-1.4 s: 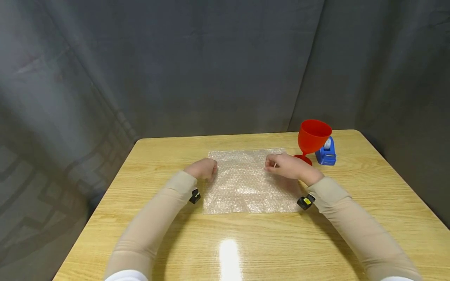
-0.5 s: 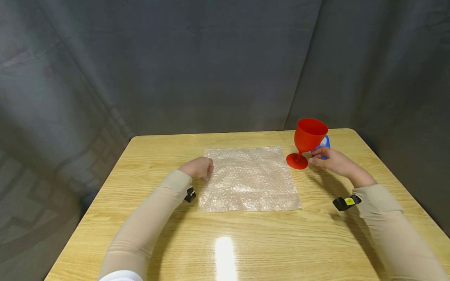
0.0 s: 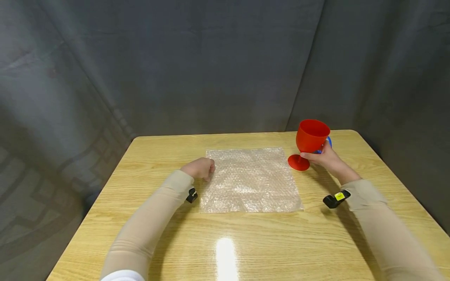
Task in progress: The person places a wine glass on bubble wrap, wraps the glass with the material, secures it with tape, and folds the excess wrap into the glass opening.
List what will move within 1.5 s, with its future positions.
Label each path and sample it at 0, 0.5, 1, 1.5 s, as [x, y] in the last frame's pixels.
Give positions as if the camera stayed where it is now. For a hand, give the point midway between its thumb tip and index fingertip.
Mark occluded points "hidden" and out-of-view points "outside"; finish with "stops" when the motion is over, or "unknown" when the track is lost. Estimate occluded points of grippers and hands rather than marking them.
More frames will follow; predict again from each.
red plastic wine glass: [309, 141] [310, 141] [319, 128] [315, 122]
right hand: [311, 144] [312, 142] [322, 128] [315, 122]

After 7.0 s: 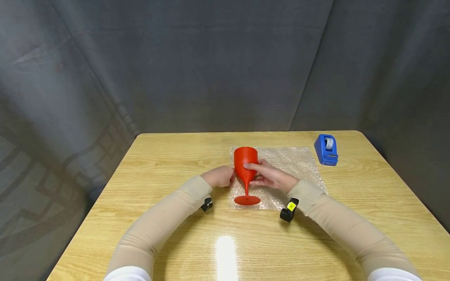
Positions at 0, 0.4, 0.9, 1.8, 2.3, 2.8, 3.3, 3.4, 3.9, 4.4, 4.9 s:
left hand: [232, 184] [232, 184] [232, 182] [243, 165] [246, 166] [253, 164] [252, 164] [252, 164] [249, 160] [244, 163] [243, 163]

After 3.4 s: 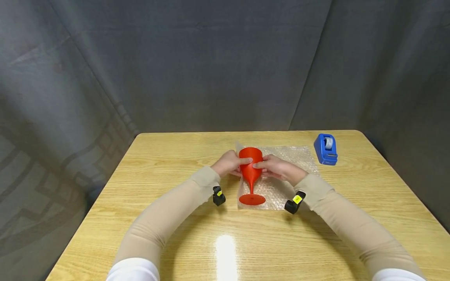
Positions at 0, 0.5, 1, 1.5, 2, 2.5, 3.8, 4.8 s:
clear bubble wrap sheet: [275, 176] [275, 176] [275, 176] [275, 177] [275, 177] [274, 178] [267, 178] [266, 178]
left hand: [252, 163] [248, 160] [243, 163] [242, 163] [243, 166] [243, 166] [248, 166] [248, 166]

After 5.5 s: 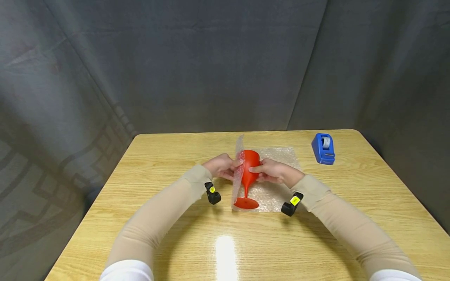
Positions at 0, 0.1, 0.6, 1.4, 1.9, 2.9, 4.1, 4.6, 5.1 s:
right hand: [252, 172] [252, 172] [254, 173] [261, 167] [257, 165] [258, 168] [254, 172] stops

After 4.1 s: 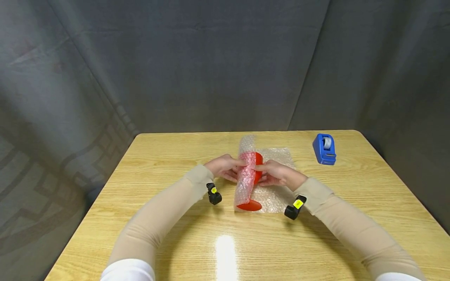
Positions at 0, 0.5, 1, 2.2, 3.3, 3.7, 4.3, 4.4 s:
right hand: [255, 172] [251, 172] [253, 172] [253, 173] [253, 173] [257, 173] [266, 166] [265, 166]

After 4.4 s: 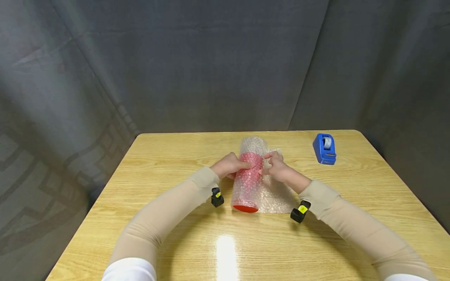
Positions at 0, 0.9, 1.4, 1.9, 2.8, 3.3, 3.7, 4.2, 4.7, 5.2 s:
left hand: [251, 168] [251, 168] [251, 166] [246, 168] [245, 168] [240, 167] [243, 167] [247, 163] [247, 160] [246, 159]
right hand: [265, 166] [260, 165] [260, 166] [261, 167] [260, 167] [256, 169] [254, 171] [257, 173] [258, 175] [255, 172]

